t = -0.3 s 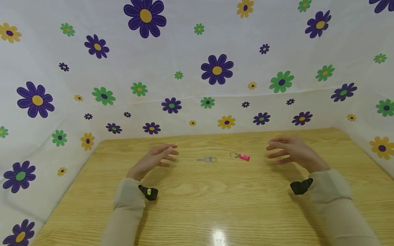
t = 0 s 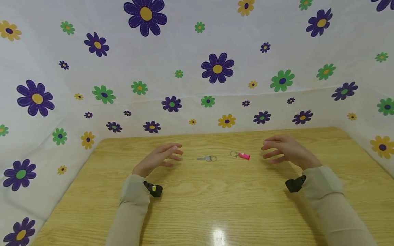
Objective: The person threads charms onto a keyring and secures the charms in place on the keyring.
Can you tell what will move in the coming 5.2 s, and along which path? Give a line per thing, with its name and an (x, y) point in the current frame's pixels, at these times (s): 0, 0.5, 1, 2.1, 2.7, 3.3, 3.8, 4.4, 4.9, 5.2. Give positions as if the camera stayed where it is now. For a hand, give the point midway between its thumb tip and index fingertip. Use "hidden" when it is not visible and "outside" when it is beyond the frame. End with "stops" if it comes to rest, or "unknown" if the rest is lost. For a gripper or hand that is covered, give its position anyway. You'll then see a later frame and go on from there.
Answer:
pink charm with keyring: (243, 156) (243, 156) (243, 156) (243, 156) (242, 156) (244, 155) (248, 155) (250, 153) (249, 149) (249, 149)
left hand: (181, 146) (191, 145) (197, 145) (201, 148) (206, 154) (205, 157) (207, 157) stops
right hand: (262, 142) (256, 144) (251, 145) (245, 148) (242, 152) (245, 152) stops

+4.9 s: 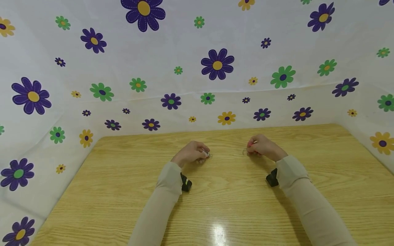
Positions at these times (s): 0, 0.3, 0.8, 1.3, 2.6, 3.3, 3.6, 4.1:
silver key with ring: (206, 154) (206, 155) (208, 156) (214, 154) (218, 157) (216, 158) (216, 162) (217, 161)
pink charm with keyring: (249, 146) (249, 147) (248, 150) (242, 151) (233, 155) (233, 153) (233, 150) (233, 156)
left hand: (209, 153) (209, 153) (210, 154) (215, 153) (221, 156) (219, 157) stops
right hand: (246, 149) (246, 149) (244, 152) (238, 154) (227, 159) (229, 155) (230, 152) (232, 158)

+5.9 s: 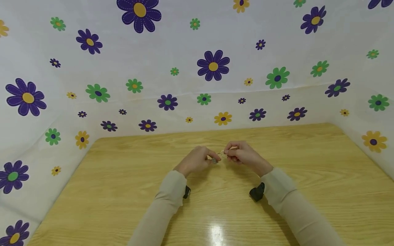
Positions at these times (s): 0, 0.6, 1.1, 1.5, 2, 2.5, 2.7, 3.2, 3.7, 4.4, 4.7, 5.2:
silver key with ring: (214, 161) (213, 160) (214, 159) (215, 159) (215, 159) (212, 157) (210, 156) (209, 154) (209, 150) (210, 146) stops
pink charm with keyring: (230, 154) (229, 159) (230, 157) (233, 156) (235, 155) (236, 156) (239, 156) (236, 152) (237, 148) (239, 146) (239, 146) (236, 144)
left hand: (217, 160) (215, 160) (217, 161) (219, 162) (217, 161) (214, 157) (212, 156) (209, 153) (205, 150) (202, 146) (202, 145) (201, 142)
right hand: (225, 152) (227, 157) (227, 154) (226, 151) (227, 149) (228, 151) (229, 151) (233, 151) (239, 148) (244, 144) (243, 144) (240, 142)

